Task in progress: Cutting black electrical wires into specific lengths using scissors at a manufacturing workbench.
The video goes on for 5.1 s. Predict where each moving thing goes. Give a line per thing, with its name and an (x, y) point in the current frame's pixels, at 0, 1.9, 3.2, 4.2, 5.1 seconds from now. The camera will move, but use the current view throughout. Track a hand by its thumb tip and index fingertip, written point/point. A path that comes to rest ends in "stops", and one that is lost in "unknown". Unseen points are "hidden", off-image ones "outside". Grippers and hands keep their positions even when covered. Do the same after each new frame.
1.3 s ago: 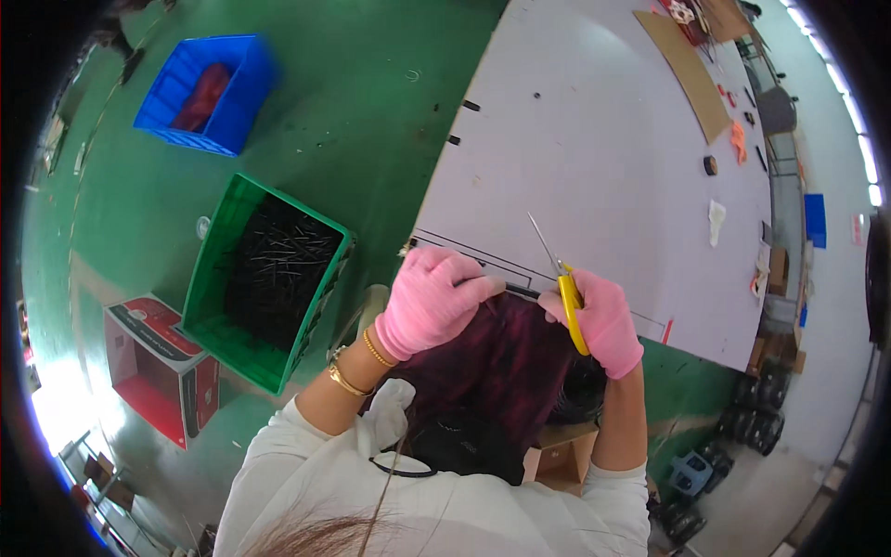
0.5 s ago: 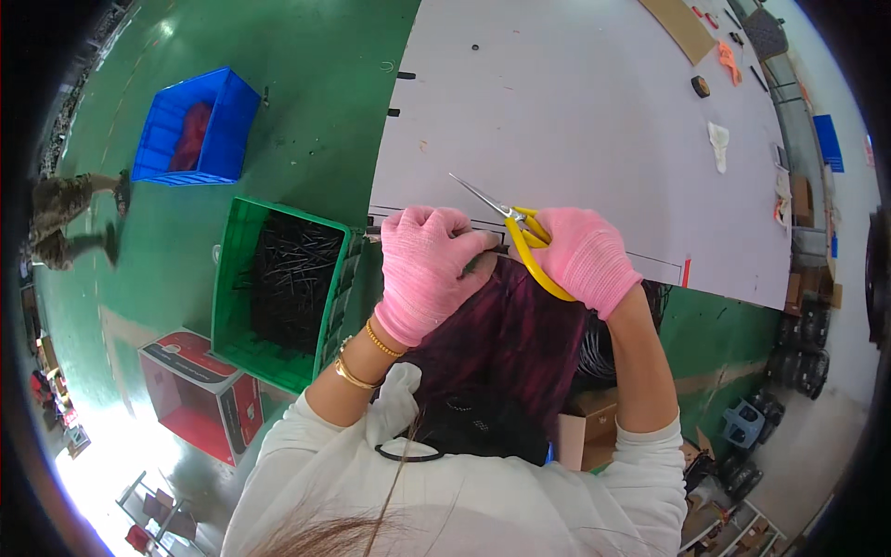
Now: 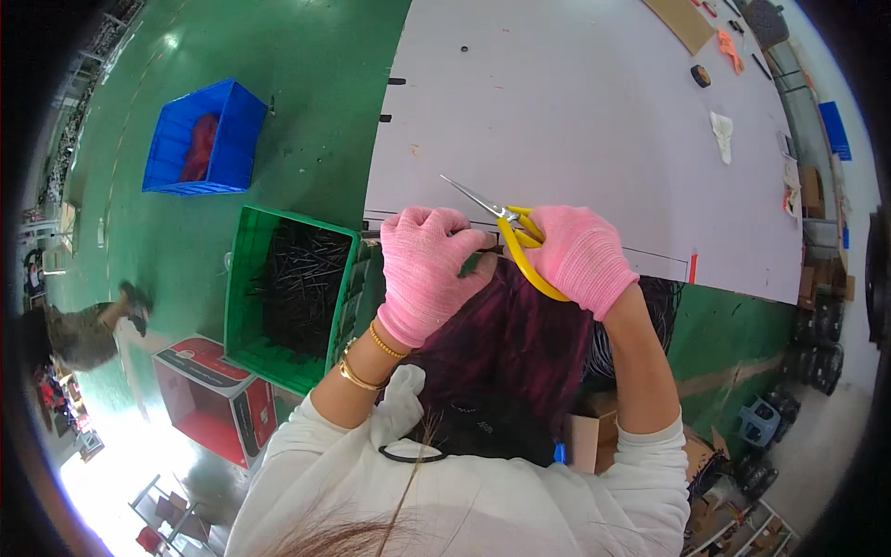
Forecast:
yellow-handled scissors: (512, 227) (488, 371) (488, 244) (499, 246) (522, 228)
long black wire: (496, 249) (546, 308) (475, 258) (483, 252) (499, 252)
left hand: (482, 257)/(483, 241) (484, 336)/(524, 304) (461, 272)/(464, 258) (471, 269)/(476, 249) (464, 257)/(474, 243)
right hand: (517, 240)/(542, 235) (457, 382)/(466, 385) (486, 263)/(502, 248) (489, 260)/(509, 244) (522, 247)/(550, 240)

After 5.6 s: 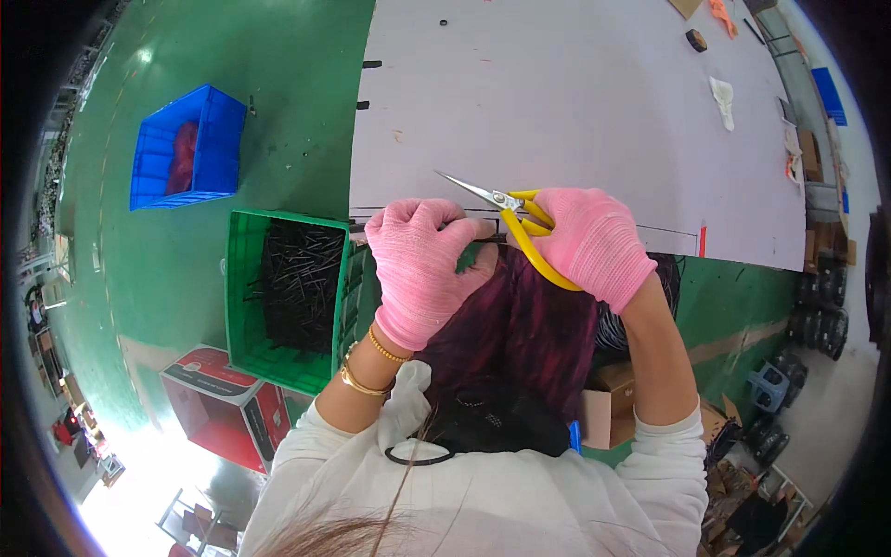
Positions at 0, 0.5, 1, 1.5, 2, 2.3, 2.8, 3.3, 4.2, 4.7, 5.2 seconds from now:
yellow-handled scissors: (512, 210) (510, 211) (520, 348) (499, 343) (502, 344) (503, 358) (582, 319) (510, 243) (482, 224) (536, 223) (520, 210)
long black wire: (498, 238) (496, 238) (523, 256) (527, 275) (537, 278) (564, 291) (537, 307) (444, 230) (475, 240) (488, 238) (484, 237)
short black wire piece: hidden hidden hidden hidden hidden (476, 297) (451, 309) hidden hidden hidden hidden
left hand: (477, 251)/(484, 230) (481, 247)/(477, 230) (477, 261)/(477, 252) (474, 280)/(482, 272) (477, 293)/(489, 268) (494, 325)/(531, 294) (472, 355)/(508, 322) (388, 294)/(382, 282) (471, 269)/(465, 253) (440, 251)/(454, 240) (440, 249)/(449, 241)
right hand: (524, 228)/(547, 218) (522, 228)/(542, 215) (497, 356)/(500, 362) (479, 348)/(475, 358) (486, 348)/(477, 359) (471, 370)/(481, 376) (547, 317)/(566, 301) (494, 259)/(533, 250) (479, 246)/(494, 229) (514, 244)/(553, 233) (519, 229)/(551, 222)

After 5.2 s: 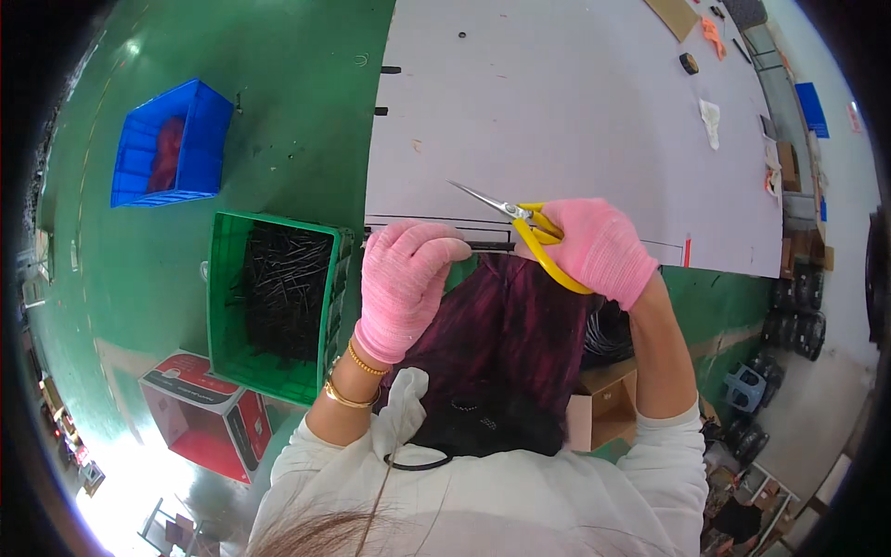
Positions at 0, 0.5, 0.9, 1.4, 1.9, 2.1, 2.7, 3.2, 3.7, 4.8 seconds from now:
yellow-handled scissors: (523, 221) (512, 219) (507, 219) (584, 273) (497, 337) (499, 337) (500, 340) (496, 365) (566, 328) (482, 233)
long black wire: (491, 246) (502, 244) (498, 246) (516, 246) (542, 269) (546, 273) (550, 277) (575, 301) (536, 322) (476, 248)
short black wire piece: hidden hidden hidden hidden hidden hidden hidden (494, 304) (450, 321) hidden
left hand: (450, 258)/(463, 251) (487, 256)/(491, 238) (488, 255)/(489, 237) (483, 248)/(480, 236) (491, 272)/(493, 261) (493, 275)/(497, 267) (482, 282)/(497, 258) (513, 337)/(541, 309) (476, 364)/(509, 320) (476, 277)/(468, 262)
right hand: (524, 240)/(551, 233) (522, 240)/(550, 232) (521, 237)/(546, 233) (546, 266)/(559, 266) (470, 353)/(482, 357) (484, 340)/(473, 352) (482, 345)/(476, 355) (471, 379)/(479, 381) (540, 323)/(553, 312) (477, 256)/(494, 240)

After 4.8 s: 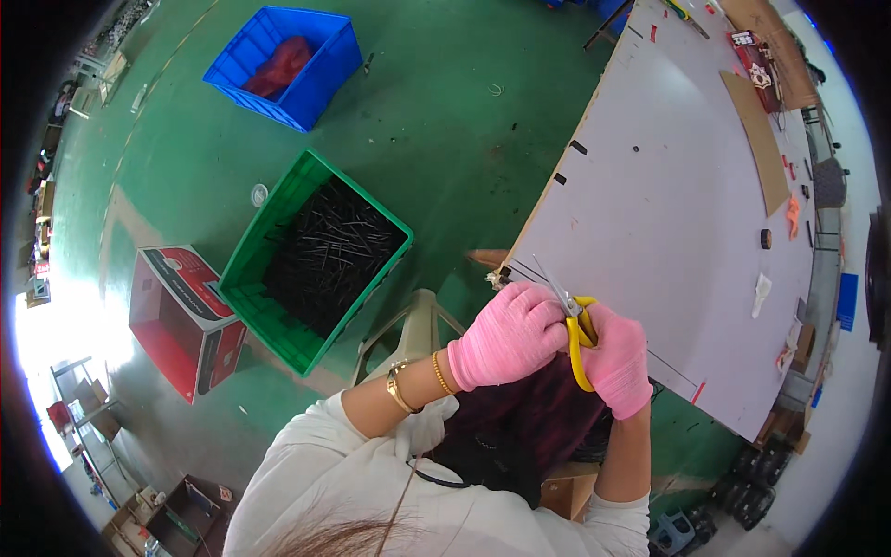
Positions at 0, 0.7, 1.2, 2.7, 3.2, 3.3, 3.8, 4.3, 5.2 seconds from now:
yellow-handled scissors: (575, 313) (601, 327) (618, 335) (595, 312) (618, 332) (629, 398) (531, 395) (536, 394) (566, 431)
long black wire: (565, 323) (564, 323) (578, 329) (581, 329) (583, 328) (598, 340) (604, 356) (605, 359) (621, 385)
left hand: (552, 345)/(557, 332) (551, 342)/(556, 332) (533, 322)/(555, 326) (565, 332)/(580, 319) (563, 325)/(572, 315) (562, 324)/(572, 316) (565, 344)/(574, 336) (563, 344)/(577, 339) (571, 389)/(595, 371)

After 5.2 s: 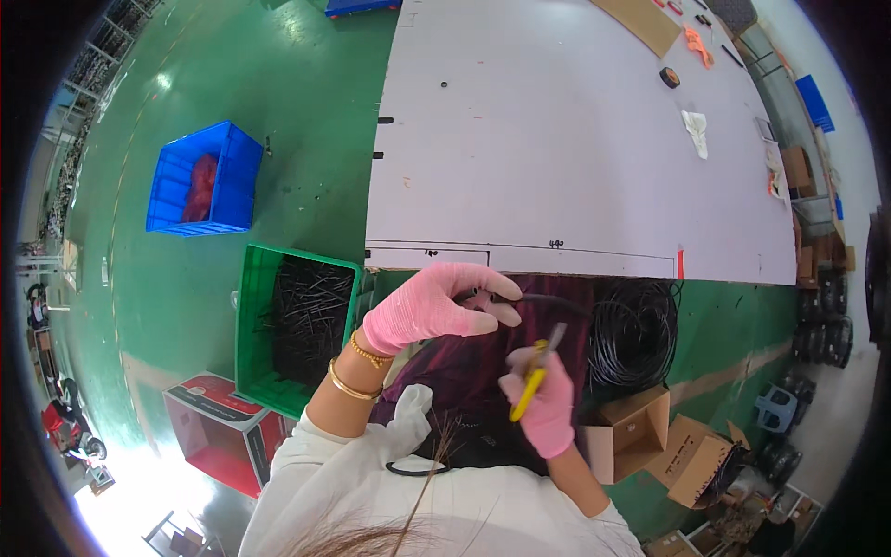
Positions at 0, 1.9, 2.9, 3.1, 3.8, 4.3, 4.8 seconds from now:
yellow-handled scissors: (537, 370) (494, 260) (523, 252) (516, 248) (500, 248) (519, 265) (499, 356)
long black wire: (546, 298) (477, 270) (482, 266) (476, 266) (487, 267) (484, 270) (519, 283)
left hand: (488, 326)/(510, 298) (465, 283)/(469, 264) (443, 278)/(448, 273) (443, 278)/(447, 271) (474, 274)/(476, 258) (468, 277)/(467, 256) (476, 288)/(476, 277)
right hand: (500, 372)/(513, 361) (486, 278)/(501, 263) (510, 266)/(526, 245) (507, 258)/(523, 237) (502, 262)/(514, 242) (510, 281)/(531, 272) (471, 369)/(479, 372)

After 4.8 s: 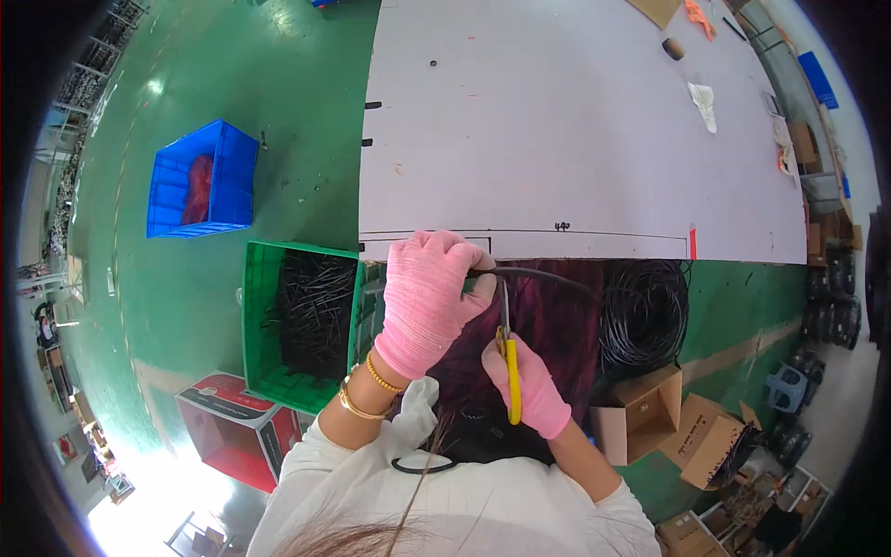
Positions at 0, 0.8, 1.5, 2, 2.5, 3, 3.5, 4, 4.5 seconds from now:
yellow-handled scissors: (508, 345) (503, 341) (501, 362) (569, 317) (473, 251) (460, 251) (464, 245) (457, 247) (456, 247)
long black wire: (526, 270) (532, 275) (553, 294) (524, 310) (427, 248) (402, 243) stops
short black wire piece: hidden hidden (466, 292) (443, 311) hidden hidden hidden hidden hidden
left hand: (480, 277)/(481, 266) (475, 284)/(479, 274) (486, 317)/(514, 293) (462, 337)/(493, 303) (438, 305)/(441, 293) (462, 295)/(458, 285) (465, 290)/(463, 277) stops
right hand: (479, 359)/(488, 361) (489, 342)/(479, 356) (475, 371)/(485, 385) (546, 315)/(558, 302) (475, 266)/(496, 249) (472, 264)/(475, 243) (471, 268)/(474, 242) (464, 261)/(467, 239) (462, 262)/(471, 243)

